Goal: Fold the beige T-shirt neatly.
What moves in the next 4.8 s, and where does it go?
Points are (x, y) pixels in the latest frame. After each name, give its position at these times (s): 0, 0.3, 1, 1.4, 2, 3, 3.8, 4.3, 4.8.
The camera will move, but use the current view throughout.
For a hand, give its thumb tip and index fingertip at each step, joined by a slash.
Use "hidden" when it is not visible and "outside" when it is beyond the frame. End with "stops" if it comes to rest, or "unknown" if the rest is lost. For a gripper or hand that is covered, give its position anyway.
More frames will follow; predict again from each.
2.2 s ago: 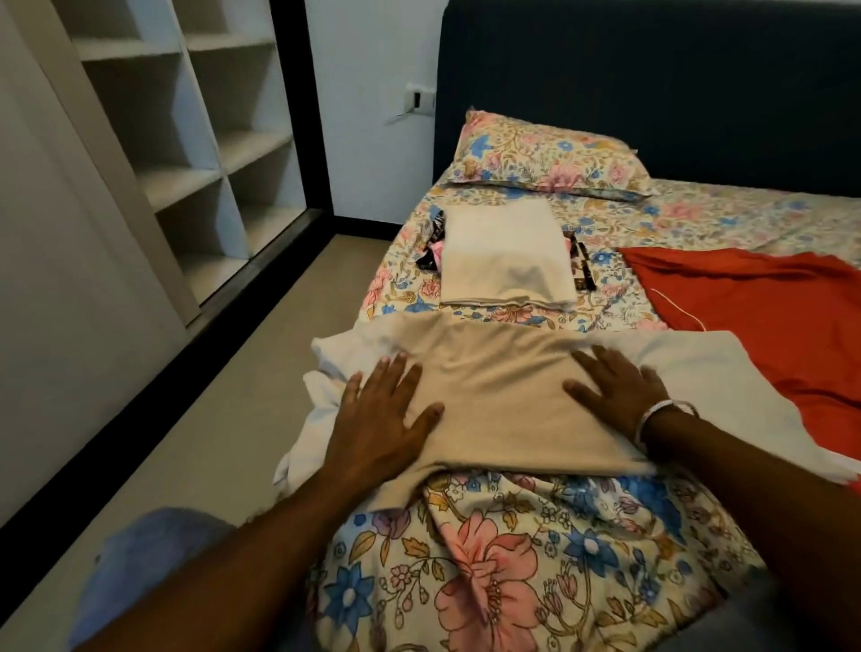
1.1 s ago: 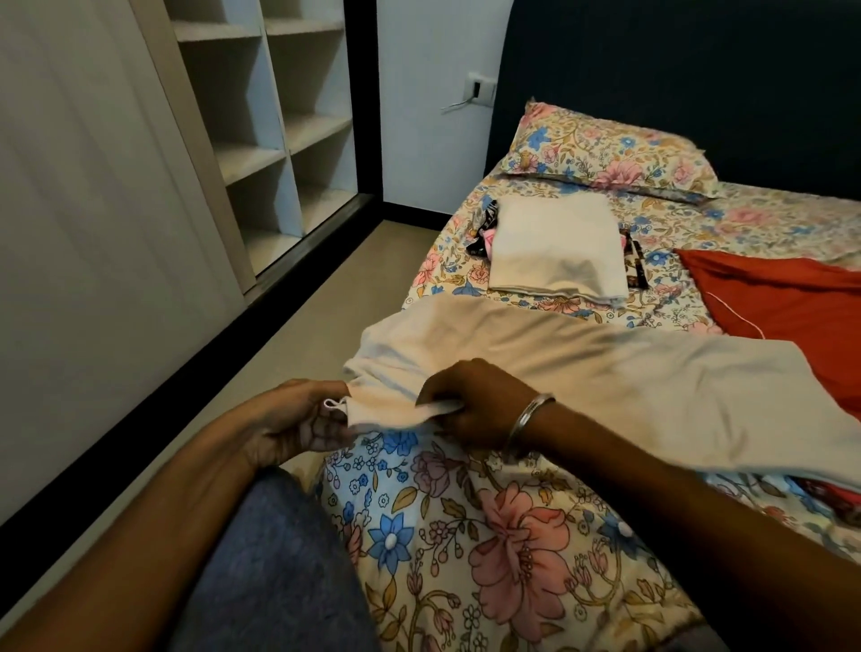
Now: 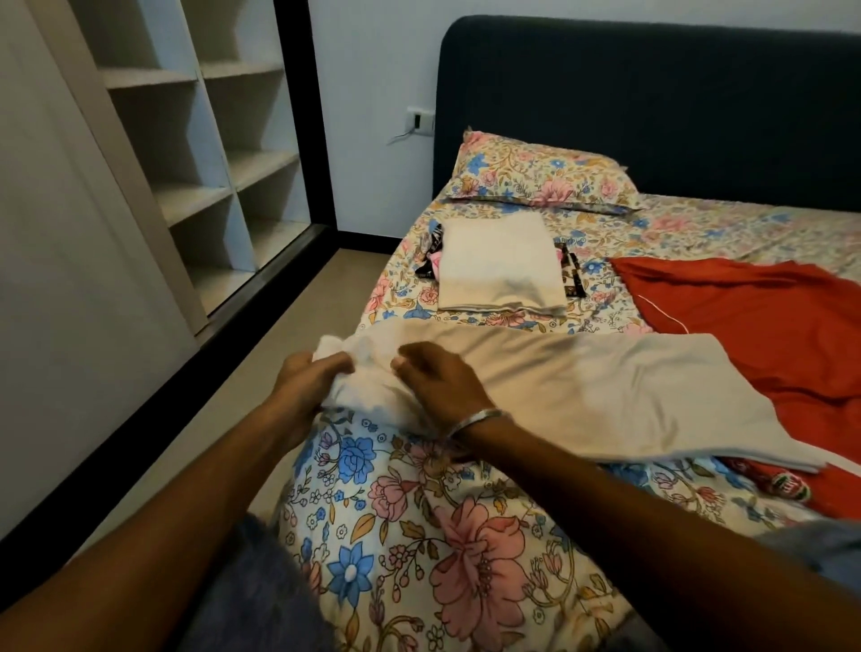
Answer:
beige T-shirt: (552, 387) (594, 401) (601, 384) (573, 395) (584, 395) (580, 396) (557, 400) (568, 400) (594, 393)
left hand: (352, 368)/(350, 365) (541, 335)/(508, 301) (485, 371)/(478, 330) (507, 446)/(511, 381) (496, 440)/(509, 421) (489, 425)/(489, 361) (483, 367)/(456, 361) (461, 362)/(442, 353) (509, 410)/(481, 359)
right hand: (393, 354)/(397, 346) (516, 284)/(482, 309) (484, 397)/(492, 346) (550, 327)/(559, 331) (522, 370)/(523, 357) (570, 362)/(580, 353) (509, 318)/(525, 286) (558, 334)/(592, 329) (501, 378)/(510, 349)

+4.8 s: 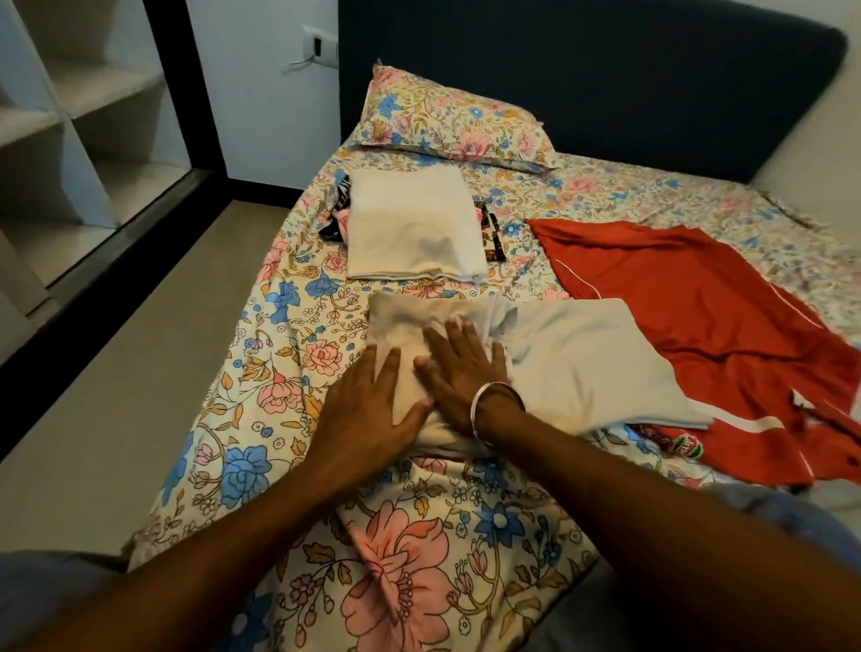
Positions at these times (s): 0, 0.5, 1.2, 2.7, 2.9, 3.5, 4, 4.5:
beige T-shirt: (518, 370) (512, 366) (440, 375) (462, 370) (456, 383) (447, 382) (421, 369) (419, 238)
left hand: (430, 395)/(396, 337) (369, 327)/(368, 348) (225, 265)/(218, 272) (495, 485)/(485, 459) (433, 393)/(354, 346) (406, 353)/(390, 354) (373, 342)/(381, 356) (393, 212)/(388, 225)
right hand: (420, 358)/(430, 322) (351, 405)/(390, 386) (248, 430)/(266, 418) (525, 380)/(546, 380) (499, 355)/(529, 358) (484, 369)/(491, 377) (456, 362)/(459, 368) (472, 206)/(462, 223)

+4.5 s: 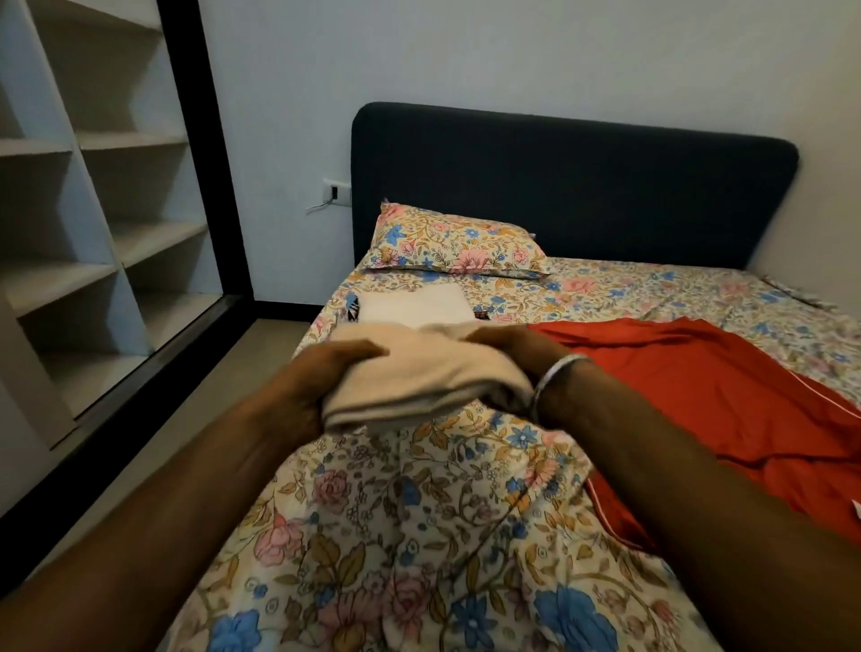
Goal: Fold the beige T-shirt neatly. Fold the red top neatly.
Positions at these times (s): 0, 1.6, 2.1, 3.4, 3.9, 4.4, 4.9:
beige T-shirt: (417, 370) (427, 319) stops
red polo top: (713, 410) (769, 446) (775, 439) hidden (439, 471) (430, 462) (435, 588)
left hand: (388, 352)/(386, 359) (794, 616)/(804, 559) (796, 534)/(800, 546) unknown
right hand: (465, 339)/(457, 353) (829, 591)/(804, 549) (827, 584)/(828, 557) unknown

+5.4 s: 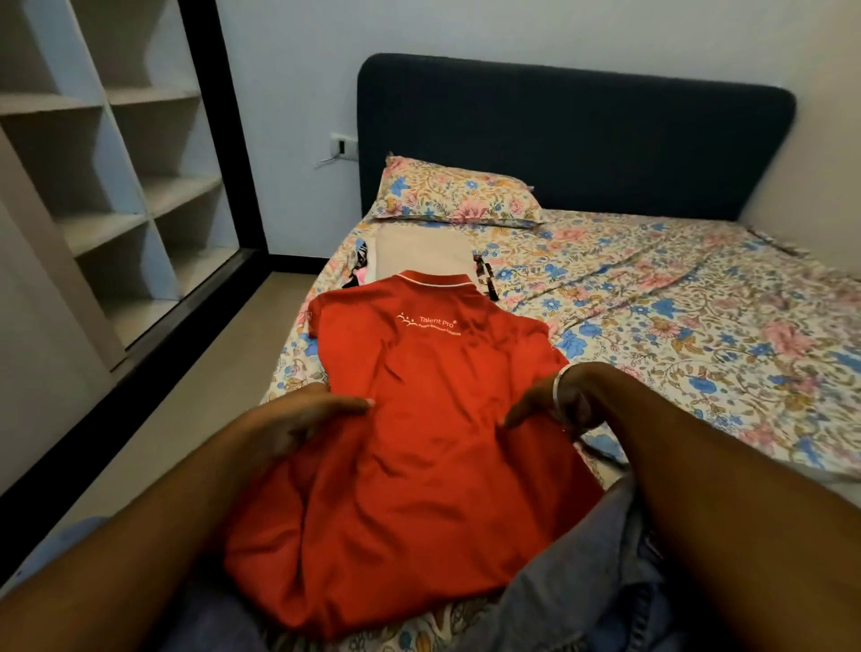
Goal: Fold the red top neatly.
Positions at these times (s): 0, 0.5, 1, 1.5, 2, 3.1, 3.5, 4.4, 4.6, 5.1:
red polo top: (424, 444) (410, 394) (427, 385) (417, 388) (420, 342) (421, 348) (442, 342) (426, 442) (418, 455) (383, 447)
left hand: (376, 410)/(362, 416) (362, 417)/(368, 413) (363, 437)/(377, 417) (320, 446)/(333, 416) (315, 310)/(357, 339) (377, 346)/(336, 334) (341, 393)/(340, 363) (322, 576)/(331, 559) (221, 613)/(227, 605) (288, 474)/(275, 482)
right hand: (500, 424)/(518, 393) (498, 409)/(508, 411) (512, 387)/(503, 379) unknown

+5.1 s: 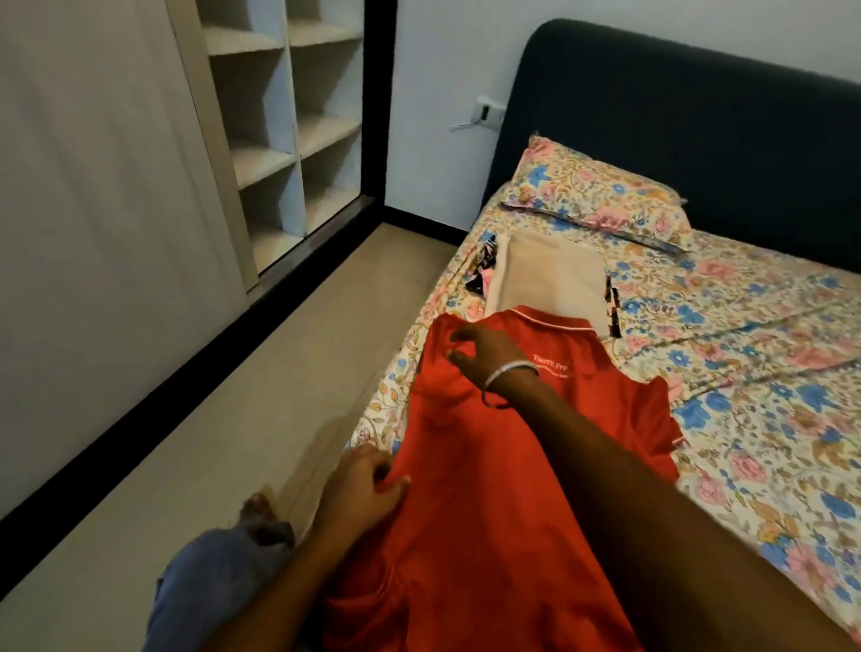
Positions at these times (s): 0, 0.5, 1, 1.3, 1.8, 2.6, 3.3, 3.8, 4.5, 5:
red polo top: (498, 484) (486, 457) (462, 473) (496, 485) (528, 491) (565, 495) (573, 475) (542, 491) (534, 500) (533, 506)
left hand: (412, 480)/(395, 477) (413, 436)/(407, 437) (378, 445)/(354, 418) (383, 449)/(362, 425) (574, 446)/(583, 442) (652, 402)/(651, 403) (577, 480)/(572, 441) outside/(459, 613) outside/(393, 573) outside/(411, 620)
right hand: (450, 355)/(452, 340) (426, 332)/(439, 329) (445, 294)/(435, 271) (527, 398)/(531, 378) (663, 448)/(662, 458) (694, 456)/(699, 454) (673, 436)/(678, 416) outside/(602, 649) outside/(644, 578) (677, 587)/(674, 601)

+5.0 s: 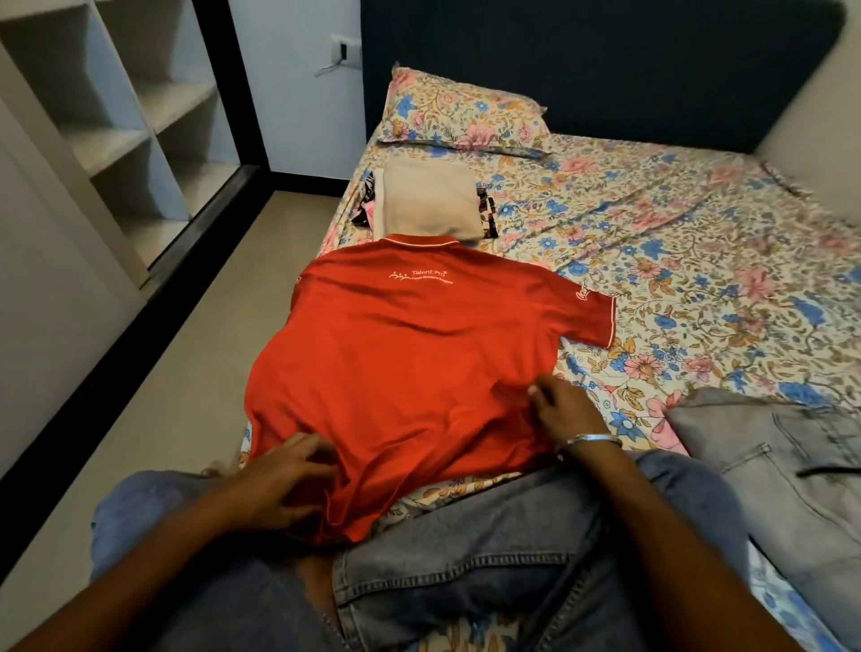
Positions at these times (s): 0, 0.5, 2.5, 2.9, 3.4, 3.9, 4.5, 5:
red polo top: (417, 370) (416, 353) (439, 373) (433, 375) (431, 379) (441, 353) (433, 347) (431, 360)
left hand: (323, 509)/(338, 482) (264, 370)/(262, 370) (258, 466)/(237, 448) (335, 342)/(338, 309) (324, 301)/(311, 307) (388, 365)/(373, 330) (301, 368)/(273, 351) (275, 359)/(275, 371)
right hand: (533, 394)/(533, 404) (530, 354)/(530, 371) unknown

